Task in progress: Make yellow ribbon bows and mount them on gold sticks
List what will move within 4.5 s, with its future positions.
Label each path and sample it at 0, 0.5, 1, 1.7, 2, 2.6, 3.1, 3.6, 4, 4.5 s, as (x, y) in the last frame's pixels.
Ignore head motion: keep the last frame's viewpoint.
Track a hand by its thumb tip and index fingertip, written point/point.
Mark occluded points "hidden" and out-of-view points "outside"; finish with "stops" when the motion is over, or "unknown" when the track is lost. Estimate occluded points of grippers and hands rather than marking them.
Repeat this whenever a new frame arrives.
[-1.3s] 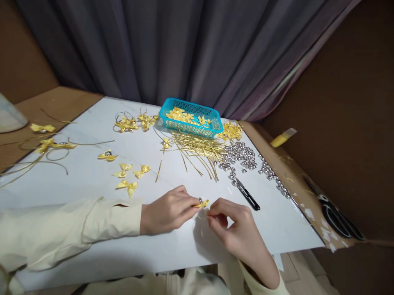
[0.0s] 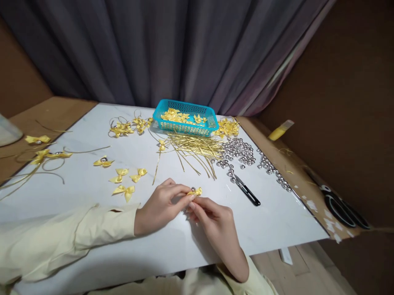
yellow ribbon bow with silver bead and gold loop: (195, 192) (199, 195) (200, 195) (199, 189) (200, 191) (200, 188) (201, 183) (202, 185) (204, 197) (202, 208)
left hand: (192, 195)/(194, 197) (198, 195)/(198, 205) (202, 190)/(200, 203) (204, 190)/(199, 198) (207, 194)/(201, 199) (205, 191)/(199, 196) (207, 184)/(197, 190) (209, 186)/(199, 192) (206, 198)/(200, 205) (205, 210)/(203, 215)
right hand: (192, 202)/(187, 206) (195, 202)/(190, 212) (194, 202)/(192, 215) (196, 199)/(195, 213) (195, 202)/(200, 220) (194, 201)/(193, 213) (198, 201)/(199, 197) (202, 197)/(212, 195) (213, 195)/(219, 205) (209, 199)/(218, 220)

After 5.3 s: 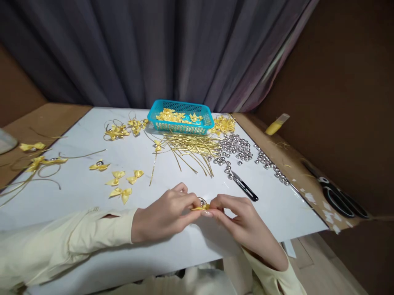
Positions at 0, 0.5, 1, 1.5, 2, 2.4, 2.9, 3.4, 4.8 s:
yellow ribbon bow with silver bead and gold loop: (202, 206) (197, 206) (198, 214) (200, 206) (198, 199) (198, 198) (198, 201) (197, 199) (212, 203)
thin sewing needle with thread: hidden (226, 197) (225, 197) (232, 194) (224, 199) (217, 203) (207, 210) (212, 189) (219, 175)
left hand: (202, 209)/(200, 215) (199, 208)/(193, 214) (199, 216)/(190, 220) (202, 210)/(194, 214) (198, 201)/(201, 204) (199, 201)/(199, 204) (196, 205)/(202, 206) (198, 204)/(200, 205) (204, 198)/(206, 196)
right hand: (206, 209)/(212, 219) (235, 195)/(235, 205) (231, 197)/(231, 208) (238, 195)/(239, 206) (231, 210)/(220, 228) (208, 218)/(209, 218) (208, 216)/(212, 214) (215, 200)/(215, 200) (223, 186)/(225, 180)

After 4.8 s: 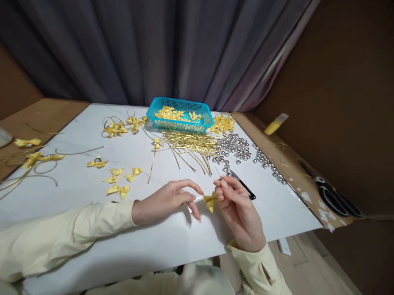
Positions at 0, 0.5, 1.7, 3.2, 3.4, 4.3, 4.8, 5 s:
yellow ribbon bow with silver bead and gold loop: (211, 201) (197, 213) (192, 200) (189, 197) (189, 197) (191, 205) stops
black thread snips: (244, 187) (244, 187) (252, 191) (206, 202) (206, 202) (229, 192) (223, 186) (223, 188)
thin sewing needle with thread: (218, 173) (200, 176) hidden hidden hidden (180, 176) stops
left hand: (202, 196)/(205, 194) (207, 209)/(203, 209) (199, 188)/(206, 191) (199, 186)/(207, 185) (199, 185)/(207, 185) (183, 167)/(170, 178) (192, 202)/(190, 206) (190, 205)/(189, 211)
right hand: (221, 184)/(223, 178) (203, 187)/(202, 183) (256, 190)/(249, 187) (202, 201)/(201, 202) (202, 201)/(201, 202) (227, 192)/(227, 187) (225, 192)/(223, 180) (225, 194)/(223, 182)

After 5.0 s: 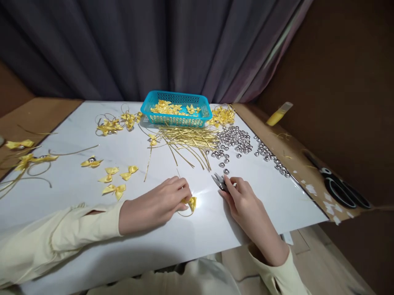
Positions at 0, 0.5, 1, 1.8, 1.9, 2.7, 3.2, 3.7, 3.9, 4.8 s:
yellow ribbon bow with silver bead and gold loop: (191, 203) (188, 200) (192, 196) (191, 191) stops
black thread snips: (222, 184) (226, 184) (221, 206) (208, 204) (207, 204) (207, 206) (207, 204) (207, 202) stops
left hand: (188, 203)/(186, 209) (190, 185)/(187, 186) (194, 183)/(190, 192) (190, 181)/(184, 192) (190, 182)/(184, 193) (191, 181)/(186, 192) (192, 181)/(187, 192) (194, 180)/(191, 192) stops
right hand: (225, 190)/(223, 177) (244, 197)/(229, 180) (223, 211)/(218, 187) (212, 216)/(208, 192) (210, 215)/(207, 192) (208, 214)/(205, 192) (209, 215)/(206, 192) (208, 213)/(206, 190) stops

